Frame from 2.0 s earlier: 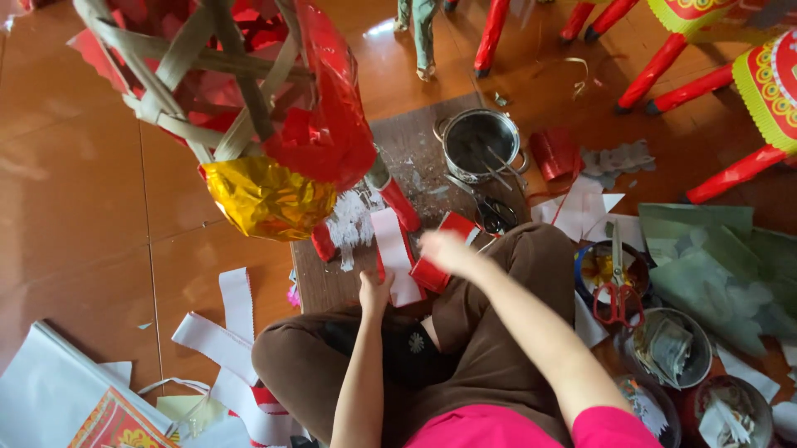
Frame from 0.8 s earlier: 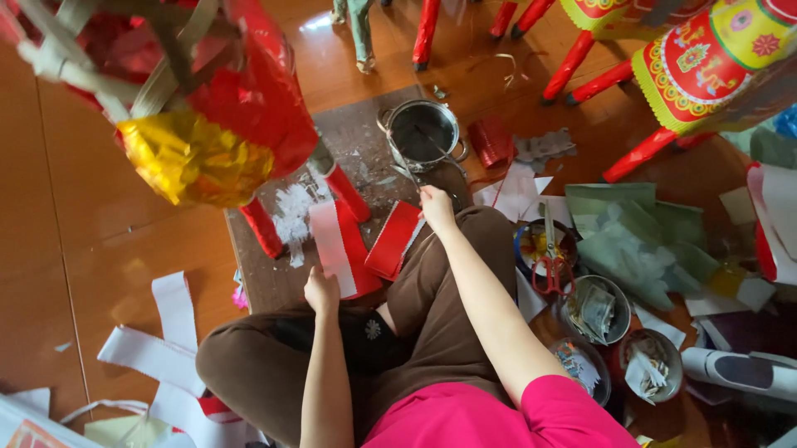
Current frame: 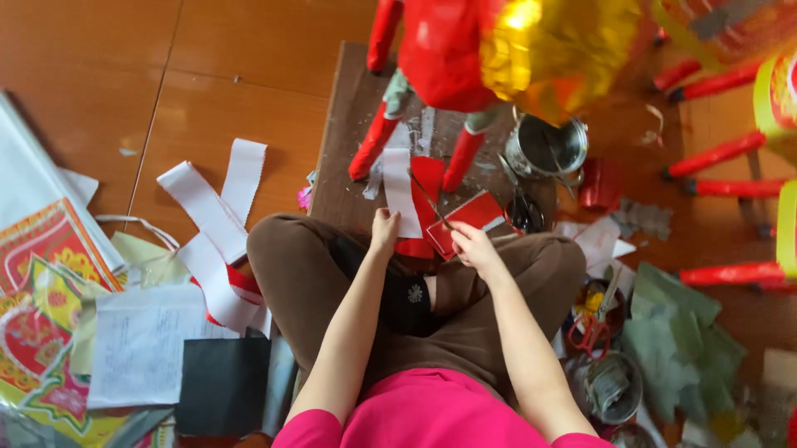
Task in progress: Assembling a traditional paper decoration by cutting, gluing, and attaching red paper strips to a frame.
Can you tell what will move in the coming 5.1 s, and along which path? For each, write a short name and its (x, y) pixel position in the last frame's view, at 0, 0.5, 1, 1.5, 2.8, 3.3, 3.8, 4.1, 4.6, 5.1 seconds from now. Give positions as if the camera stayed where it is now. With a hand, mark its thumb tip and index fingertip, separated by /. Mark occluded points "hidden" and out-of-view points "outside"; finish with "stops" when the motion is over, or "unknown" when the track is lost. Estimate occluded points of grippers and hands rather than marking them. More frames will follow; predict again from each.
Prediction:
thin glue stick: (428, 200) (398, 200) (407, 235) (412, 180) (635, 205) stops
red paper strip with white back: (400, 193) (393, 194) (387, 176) (399, 196) (462, 209) (492, 218) outside outside outside outside
left hand: (399, 210)/(394, 209) (395, 217)/(400, 218) (389, 188)/(383, 194) (412, 232)/(402, 213) (448, 210)/(445, 210) (409, 214)/(407, 204) unknown
right hand: (453, 231)/(447, 232) (420, 227)/(413, 214) (439, 263)/(428, 254) (423, 211)/(416, 197) (500, 216)/(506, 191) (595, 219)/(594, 222) outside outside outside outside

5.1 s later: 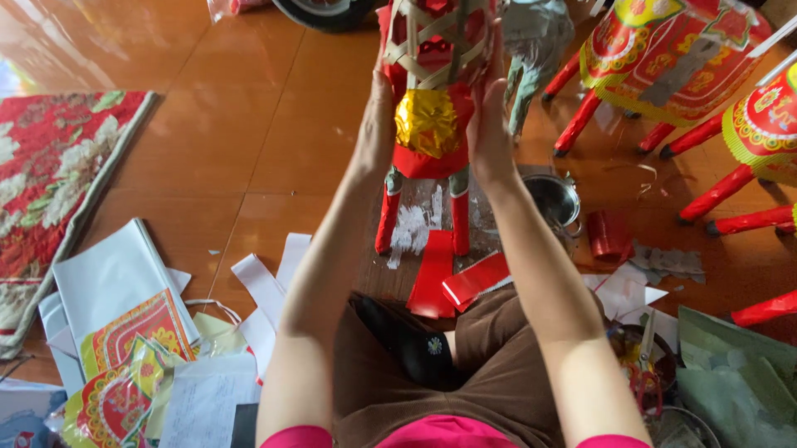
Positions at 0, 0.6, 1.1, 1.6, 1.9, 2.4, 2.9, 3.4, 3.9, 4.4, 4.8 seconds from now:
thin glue stick: (564, 234) (564, 234) (564, 234) (564, 234) (564, 234) (564, 234) (564, 234) (565, 251) (535, 269) (543, 261) (435, 320)
short red paper strip with white back: hidden hidden hidden (482, 329) (478, 323) (560, 303) (458, 345) (423, 326) (427, 310) (430, 326) (430, 332)
stack of red and white paper strips: (477, 280) (477, 280) (495, 300) (487, 316) (492, 311) (487, 319) stops
left hand: (373, 75)/(396, 45) (415, 305)/(417, 302) (430, 346)/(431, 338) (453, 349)/(453, 345) (454, 354)/(457, 346) (457, 357)/(458, 346) (460, 370)/(460, 340) (426, 337)/(421, 321) (425, 315)/(422, 311) (426, 328)/(424, 329) (426, 336)/(427, 337)
right hand: (502, 84)/(478, 45) (461, 337)/(464, 324) (475, 339)/(475, 333) (470, 339)/(474, 337) (477, 337)/(476, 338) (595, 302)/(602, 298) (468, 332)/(463, 327) (566, 270)/(569, 271) (530, 296)/(524, 300) (553, 291)/(545, 288) (483, 364)/(474, 356)

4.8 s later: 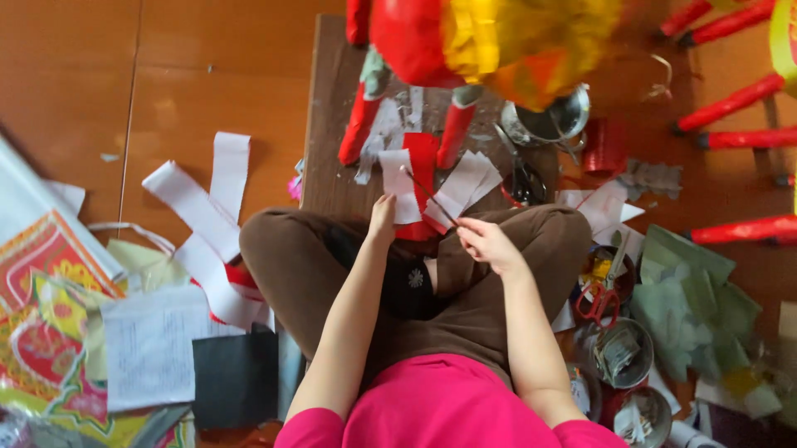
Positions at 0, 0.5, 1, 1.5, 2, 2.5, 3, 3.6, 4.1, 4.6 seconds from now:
thin glue stick: (431, 199) (400, 191) (407, 230) (404, 177) (409, 192) (563, 156) (610, 125) stops
short red paper strip with white back: (400, 187) (396, 190) (391, 178) (392, 186) (392, 187) (406, 187) (436, 172) hidden hidden hidden
left hand: (396, 192)/(396, 192) (395, 205)/(400, 201) (385, 187)/(387, 190) (387, 196)/(389, 197) (388, 196)/(384, 196) (393, 182)/(403, 182) (426, 195)/(408, 154) unknown
right hand: (463, 227)/(454, 218) (416, 212)/(410, 207) (447, 259)/(437, 248) (422, 203)/(411, 188) (424, 205)/(413, 190) (560, 190)/(564, 175) (465, 191)/(464, 193) unknown

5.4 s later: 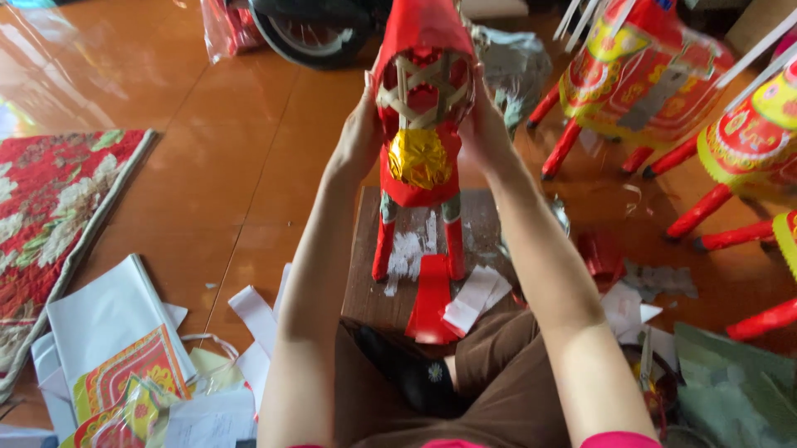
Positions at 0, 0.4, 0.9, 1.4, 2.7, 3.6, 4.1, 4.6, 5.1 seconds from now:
thin glue stick: (542, 241) (542, 241) (542, 241) (542, 241) (542, 241) (542, 241) (551, 258) (519, 266) (513, 270)
long red paper strip with white back: (432, 299) (432, 299) (435, 320) (422, 312) (465, 336) (456, 342) (415, 325) stops
long red paper strip with white back: hidden hidden hidden (440, 309) (457, 374) (451, 355) stops
stack of red and white paper strips: (476, 299) (476, 299) (483, 314) (491, 329) stops
left hand: (363, 81)/(407, 93) (379, 269)/(380, 271) (434, 344)/(417, 339) (424, 332)/(416, 323) (444, 363)/(441, 346) (426, 357)/(430, 348) (403, 342)/(398, 341) (406, 342)/(401, 340) (407, 337)/(404, 335)
right hand: (451, 89)/(458, 49) (489, 268)/(483, 264) (450, 347)/(450, 344) (454, 344)/(452, 333) (464, 339)/(465, 343) (435, 348)/(451, 321) (540, 293)/(542, 283) (511, 315)/(516, 308) (521, 308)/(517, 310)

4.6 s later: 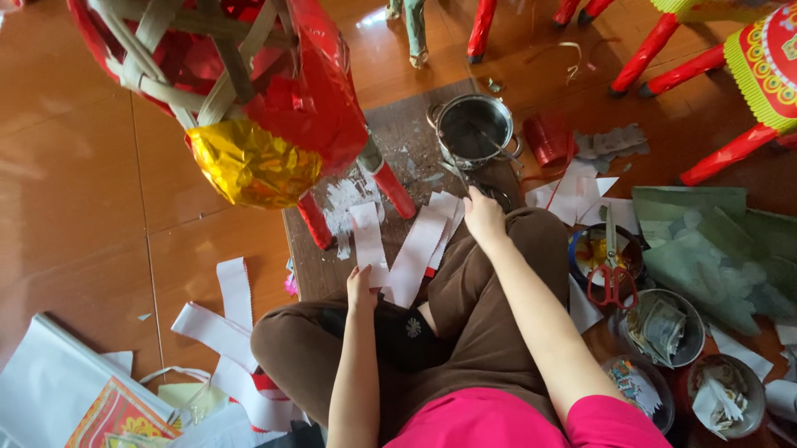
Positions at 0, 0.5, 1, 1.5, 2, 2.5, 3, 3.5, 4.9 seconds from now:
thin glue stick: (460, 172) (459, 165) (447, 216) (352, 234) (389, 280) (384, 248) (361, 227) (377, 242) (503, 169)
long red paper strip with white back: (369, 245) (369, 243) (383, 236) (388, 245) (380, 236) (381, 242) (379, 242) (378, 243) (393, 245)
left hand: (366, 259)/(362, 256) (365, 255)/(363, 251) (382, 248)/(377, 245) (391, 268)/(392, 264) (377, 252)/(376, 258) (380, 255)/(381, 256) (381, 258)/(385, 256) (380, 258)/(382, 255) (375, 294)/(364, 292)
right hand: (464, 199)/(468, 189) (473, 185)/(470, 186) (463, 244)/(451, 234) (393, 244)/(380, 236) (436, 299)/(422, 290) (434, 271)/(417, 258) (400, 249)/(386, 236) (408, 254)/(398, 244) (398, 276)/(386, 254)

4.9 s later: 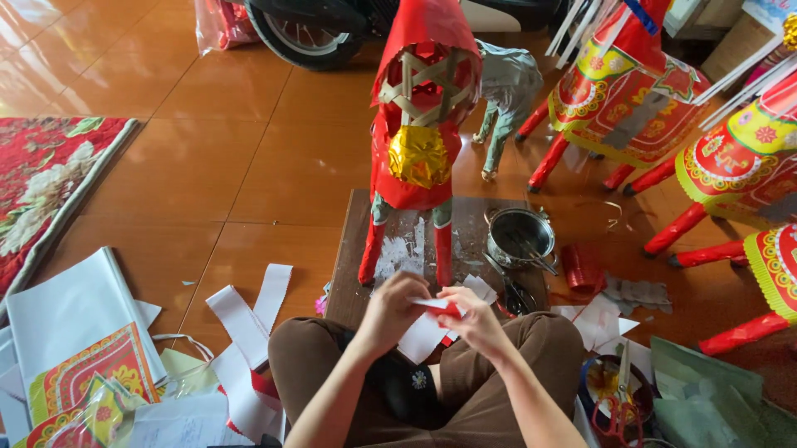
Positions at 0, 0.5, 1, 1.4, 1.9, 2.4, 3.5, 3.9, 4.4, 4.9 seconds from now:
long red paper strip with white back: (435, 306) (429, 132) (425, 59) (433, 64) (434, 72) (430, 79) (375, 117) stops
long red paper strip with white back: (423, 336) (423, 336) (423, 336) (423, 336) (423, 336) (423, 336) (439, 339) (437, 339) (434, 327) (406, 311)
left hand: (428, 306)/(424, 297) (323, 122)/(324, 114) (338, 33)/(349, 64) (377, 39)/(393, 48) (392, 55)/(402, 59) (379, 94)/(379, 73) (399, 339)/(399, 335) (399, 332)/(399, 331) (412, 338)/(413, 331) (399, 334)/(396, 312)
right hand: (438, 318)/(435, 297) (530, 146)/(524, 129) (509, 51)/(491, 59) (494, 64)/(477, 72) (489, 72)/(477, 85) (492, 90)/(489, 48) (422, 347)/(425, 340) (424, 342)/(426, 342) (421, 360)/(419, 340) (514, 274)/(516, 274)

